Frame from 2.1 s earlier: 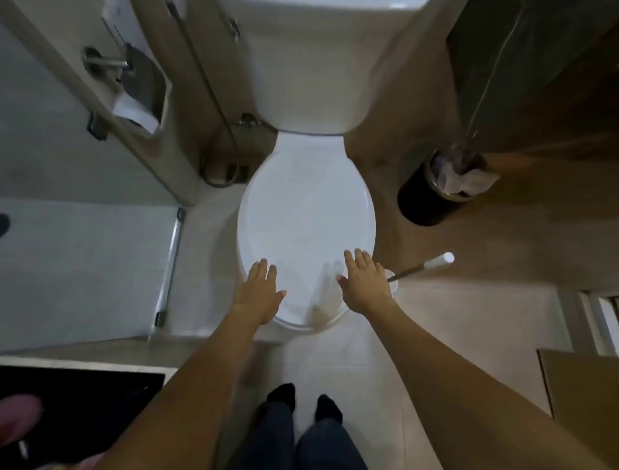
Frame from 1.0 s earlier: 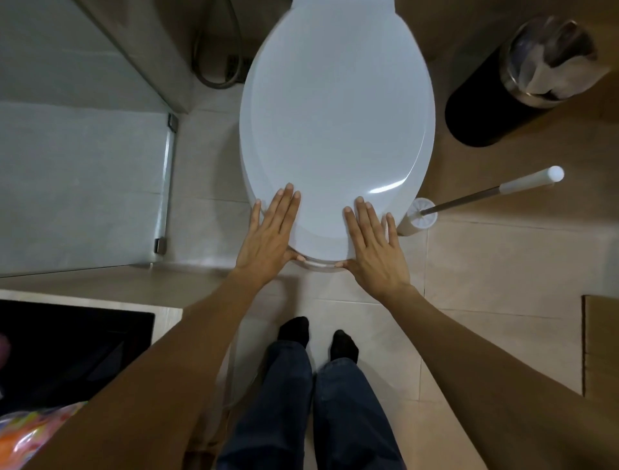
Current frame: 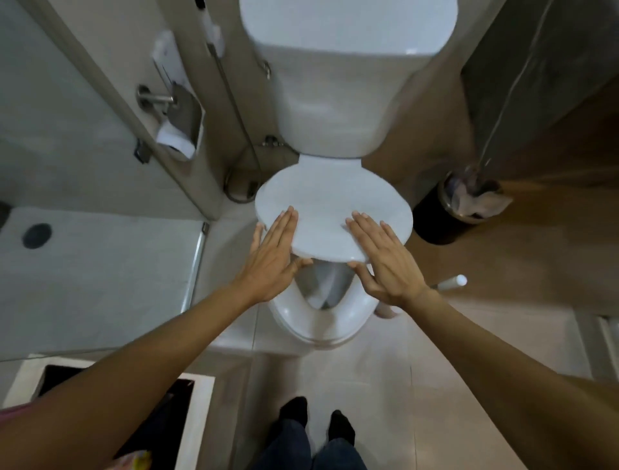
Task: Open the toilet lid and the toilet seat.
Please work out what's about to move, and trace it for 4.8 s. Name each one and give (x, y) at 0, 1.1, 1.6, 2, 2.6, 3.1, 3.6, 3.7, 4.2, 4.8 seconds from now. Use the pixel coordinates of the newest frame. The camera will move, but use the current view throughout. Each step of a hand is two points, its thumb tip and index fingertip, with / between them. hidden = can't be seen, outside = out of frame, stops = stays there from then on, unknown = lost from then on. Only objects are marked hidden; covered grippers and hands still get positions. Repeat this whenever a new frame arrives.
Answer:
white toilet lid: (334, 208) (345, 76) (348, 71) (352, 78) stops
white toilet seat: (322, 315) (322, 315) (322, 315) (322, 315) (322, 315) (322, 315) (322, 269) (321, 268) (323, 266) (328, 262)
left hand: (316, 257)/(292, 208) (332, 34)/outside (335, 23)/outside (327, 57)/(312, 17) (306, 235)/(295, 207) (302, 324)/(294, 297) (304, 334)/(297, 295) (303, 332)/(298, 294) (299, 333)/(297, 298) (296, 329)/(298, 295)
right hand: (347, 257)/(350, 220) (384, 47)/outside (382, 37)/outside (380, 49)/(406, 10) (358, 225)/(371, 199) (342, 313)/(349, 290) (329, 337)/(335, 303) (328, 338)/(334, 303) (333, 344)/(335, 309) (345, 338)/(339, 306)

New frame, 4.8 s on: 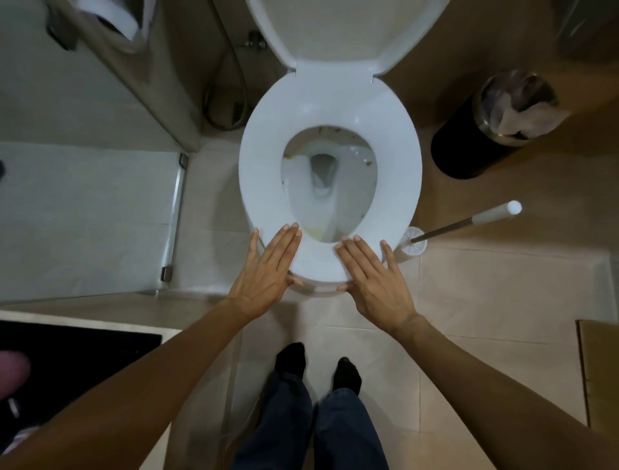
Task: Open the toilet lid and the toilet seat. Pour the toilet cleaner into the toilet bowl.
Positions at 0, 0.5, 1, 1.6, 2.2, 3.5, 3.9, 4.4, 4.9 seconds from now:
white toilet seat: (330, 178) (338, 129) (348, 39) outside outside outside stops
left hand: (289, 274)/(291, 231) (312, 172)/(296, 124) outside outside outside unknown
right hand: (351, 285)/(344, 245) (379, 167)/(372, 135) outside outside outside unknown

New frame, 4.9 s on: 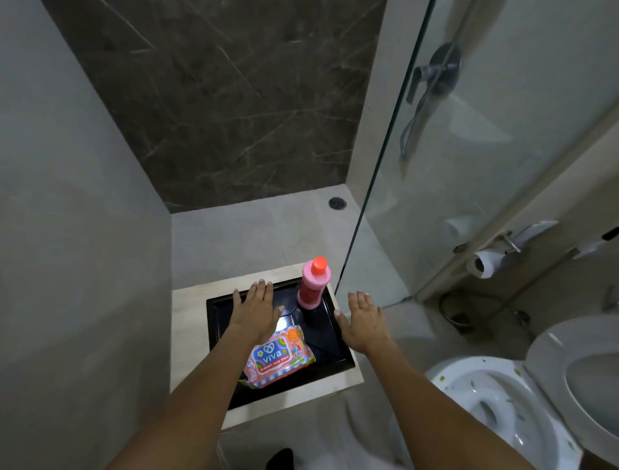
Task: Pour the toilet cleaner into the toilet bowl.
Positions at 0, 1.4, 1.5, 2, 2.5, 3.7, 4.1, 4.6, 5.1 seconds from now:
pink toilet cleaner bottle: (312, 286) (294, 277) (296, 275) (348, 300) (465, 374) (553, 445) (544, 465) (509, 453) (514, 436)
orange bottle cap: (319, 265) (292, 262) (289, 264) (335, 282) (450, 349) (556, 403) (496, 400) (465, 403) (453, 392)
left hand: (281, 302)/(269, 278) (278, 261)/(298, 251) (276, 263)/(295, 251) (345, 283)/(338, 270) (461, 363)/(468, 336) (544, 400)/(564, 398) (487, 405)/(500, 395) (455, 408)/(467, 399) (443, 393)/(455, 387)
right hand: (338, 309)/(352, 289) (285, 287)/(301, 269) (287, 288)/(302, 270) (337, 317)/(356, 294) (438, 376)/(466, 362) (512, 441)/(558, 442) (522, 458)/(561, 462) (495, 451)/(519, 449) (497, 428)/(523, 431)

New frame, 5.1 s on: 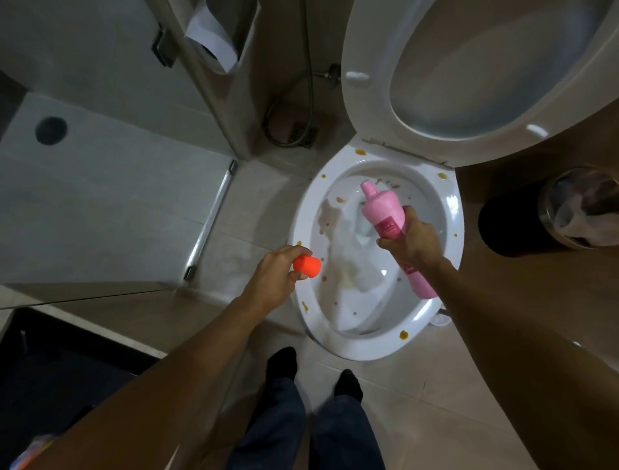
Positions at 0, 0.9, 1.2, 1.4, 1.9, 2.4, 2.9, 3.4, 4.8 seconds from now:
pink toilet cleaner bottle: (395, 233) (398, 335) (429, 357) (456, 338) (482, 265) (432, 232) (393, 257) (367, 265) (146, 330)
orange bottle cap: (308, 266) (310, 279) (341, 306) (355, 317) (370, 306) (386, 235) (416, 271) (383, 315) hidden
left hand: (301, 276)/(307, 253) (301, 270)/(308, 244) (320, 284)/(328, 257) (326, 291)/(335, 265) (334, 285)/(344, 260) (342, 222)/(349, 192) (355, 240)/(372, 205) (336, 263)/(353, 228) outside
right hand: (377, 241)/(399, 216) (384, 358)/(397, 319) (415, 375)/(433, 336) (440, 352)/(462, 320) (464, 274)/(490, 248) (418, 249)/(446, 208) (386, 285)/(410, 239) (358, 295)/(381, 249) (80, 439)/(90, 331)

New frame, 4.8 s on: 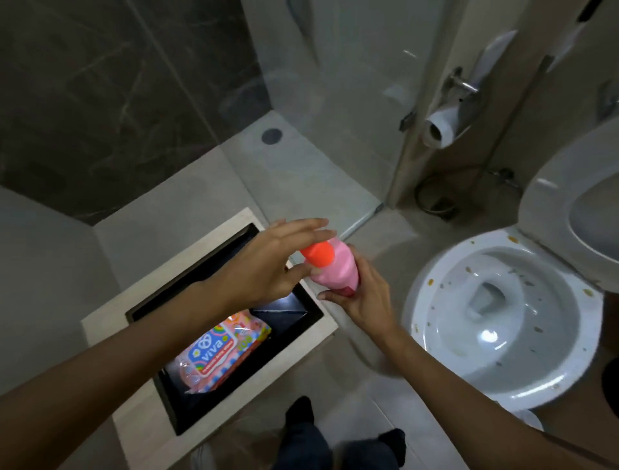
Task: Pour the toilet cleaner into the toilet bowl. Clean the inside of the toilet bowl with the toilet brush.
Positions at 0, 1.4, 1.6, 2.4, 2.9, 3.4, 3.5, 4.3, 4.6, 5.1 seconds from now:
pink toilet cleaner bottle: (338, 270) (252, 248) (250, 251) (239, 252) (239, 252) hidden hidden hidden hidden hidden
orange bottle cap: (318, 253) (190, 228) (197, 224) (210, 224) hidden hidden hidden hidden hidden hidden
left hand: (321, 265)/(330, 230) (205, 234)/(217, 207) (207, 229)/(222, 205) (434, 243)/(426, 211) (606, 276)/(599, 240) outside outside outside outside outside
right hand: (315, 297)/(342, 248) (212, 267)/(239, 226) (228, 269)/(257, 226) (518, 279)/(547, 252) outside outside outside outside outside outside

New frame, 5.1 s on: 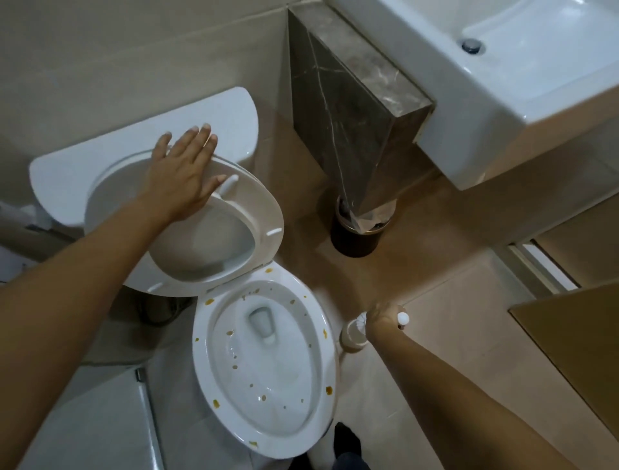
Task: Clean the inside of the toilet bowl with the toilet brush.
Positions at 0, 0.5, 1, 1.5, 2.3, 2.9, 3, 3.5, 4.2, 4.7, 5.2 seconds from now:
toilet brush with metal and white handle: (381, 321) (374, 315) (321, 374) (266, 397) (254, 384) (229, 372) (231, 373) (230, 370) (240, 395) (226, 371) (223, 372)
left hand: (225, 172)/(209, 135) (184, 191)/(164, 141) (184, 190)/(163, 141) (185, 188)/(161, 140) (179, 190)/(156, 142) (185, 194)/(158, 143) stops
right hand: (380, 327)/(387, 328) (397, 319)/(396, 313) (380, 385)/(374, 360) (325, 409)/(314, 386) (309, 400)/(299, 377) (269, 381)/(267, 373) (271, 383)/(269, 373) (270, 382)/(272, 379) (287, 400)/(286, 395) (270, 376)/(273, 374) (268, 376)/(270, 373)

